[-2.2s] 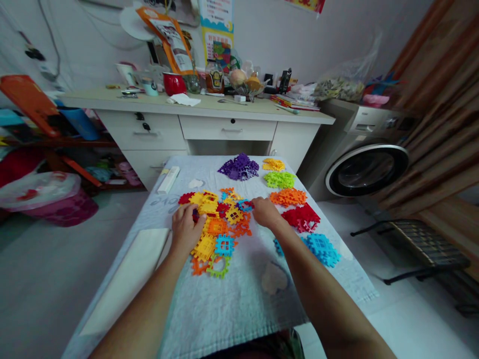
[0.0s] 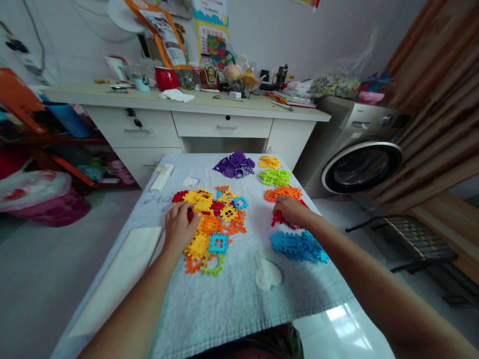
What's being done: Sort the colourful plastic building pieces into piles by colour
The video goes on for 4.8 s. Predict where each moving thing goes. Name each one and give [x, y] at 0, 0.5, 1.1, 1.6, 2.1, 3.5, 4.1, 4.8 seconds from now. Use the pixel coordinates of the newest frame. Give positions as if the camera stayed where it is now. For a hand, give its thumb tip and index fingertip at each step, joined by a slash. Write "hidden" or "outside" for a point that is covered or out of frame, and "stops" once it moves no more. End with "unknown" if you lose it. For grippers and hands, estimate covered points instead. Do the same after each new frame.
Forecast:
blue square piece: [239, 202] [239, 202] [238, 203] [283, 205] [309, 240] hidden hidden hidden
yellow window piece: [229, 212] [229, 212] [229, 212] [229, 212] [229, 212] [230, 217] [254, 194] [275, 158]
right hand: [280, 212]/[275, 216] [278, 217]/[276, 221] [245, 206]/[241, 207] [289, 212]/[282, 210] [310, 243]/[304, 243] [233, 221]/[229, 217] [258, 191]/[257, 193] [274, 157]/[277, 156]

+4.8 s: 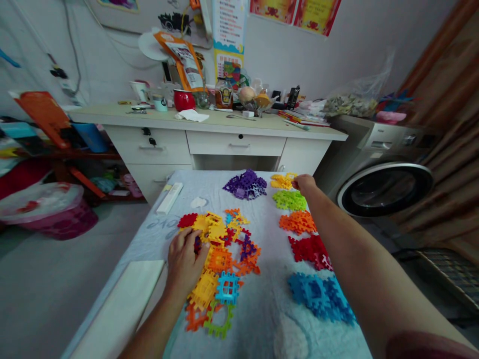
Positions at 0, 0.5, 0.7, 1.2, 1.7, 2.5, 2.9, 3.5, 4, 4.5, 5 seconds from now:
yellow square piece: hidden hidden hidden [217, 227] [218, 228] [266, 204] [282, 181] [282, 179] hidden hidden hidden
yellow open frame piece: hidden hidden hidden hidden [220, 208] [220, 208] [220, 208] [220, 208] [220, 208] [217, 208] [234, 199]
right hand: [290, 179]/[294, 178] [285, 172]/[287, 172] [287, 178]/[289, 178] [247, 204]/[243, 204] [226, 232]/[218, 230] [268, 200]/[265, 199] [286, 181]/[288, 179] [286, 175]/[286, 175] [262, 186]/[262, 183] [224, 214]/[220, 211] [241, 198]/[239, 202]

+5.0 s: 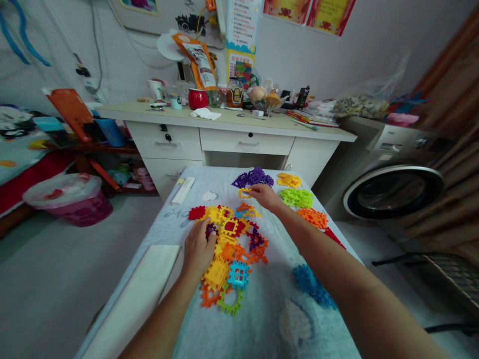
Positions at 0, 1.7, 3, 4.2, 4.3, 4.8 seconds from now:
yellow open frame piece: [245, 193] [290, 177] hidden hidden hidden hidden
yellow square frame piece: [230, 226] [230, 226] [230, 219] [293, 176] stops

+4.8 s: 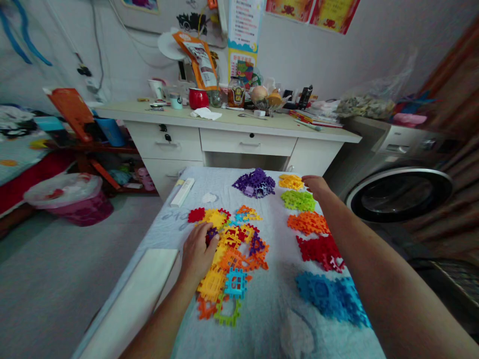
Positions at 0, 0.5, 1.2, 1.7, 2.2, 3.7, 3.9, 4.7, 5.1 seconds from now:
yellow triangular piece: [252, 214] [248, 216] [261, 212] [300, 177] [294, 180] hidden hidden hidden hidden
yellow solid square piece: [218, 217] [218, 217] [218, 217] [218, 217] [218, 217] [218, 217] [218, 217] [220, 220] [238, 208]
right hand: [302, 181]/[300, 180] [251, 216]/[245, 213] [263, 212]/[263, 211] [302, 176]/[302, 176] [297, 181]/[298, 173] [287, 186]/[284, 188] unknown

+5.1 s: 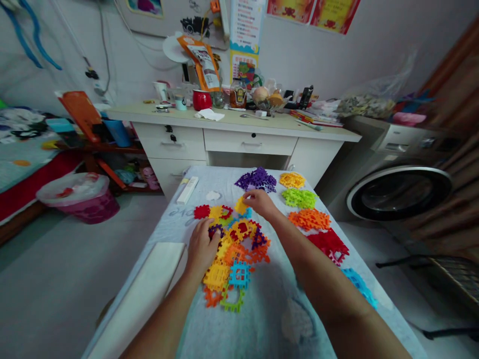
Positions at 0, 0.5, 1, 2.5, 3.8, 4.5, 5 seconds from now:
yellow solid square piece: [242, 204] [294, 179] [292, 178] hidden hidden hidden hidden
yellow heart cutout piece: [242, 228] [242, 228] [242, 228] [244, 228] [299, 180] [289, 179] hidden
left hand: [217, 230]/[215, 221] [218, 231]/[216, 221] [218, 231]/[216, 221] [221, 232]/[220, 225] [226, 235]/[224, 226] [223, 232]/[221, 224] [221, 232]/[220, 224]
right hand: [245, 201]/[243, 201] [297, 176]/[298, 176] [293, 177]/[296, 174] [249, 233]/[244, 220] [303, 179]/[305, 178] [289, 176]/[291, 174] unknown

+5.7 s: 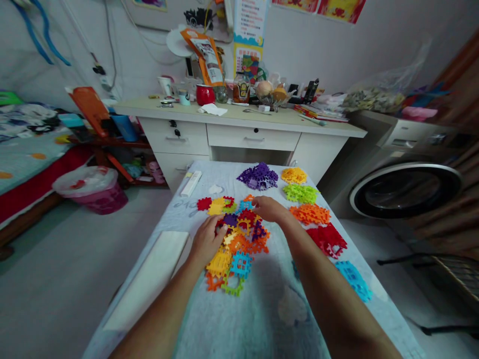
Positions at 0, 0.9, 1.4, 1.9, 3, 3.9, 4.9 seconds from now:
purple plastic piece: [258, 230] [262, 220] [268, 216] [272, 181] hidden hidden hidden
red square piece: [248, 216] [248, 216] [248, 216] [248, 216] [248, 216] [253, 217] [332, 235]
right hand: [256, 211]/[252, 209] [258, 228]/[262, 211] [264, 219]/[269, 207] [268, 185]/[271, 180] unknown

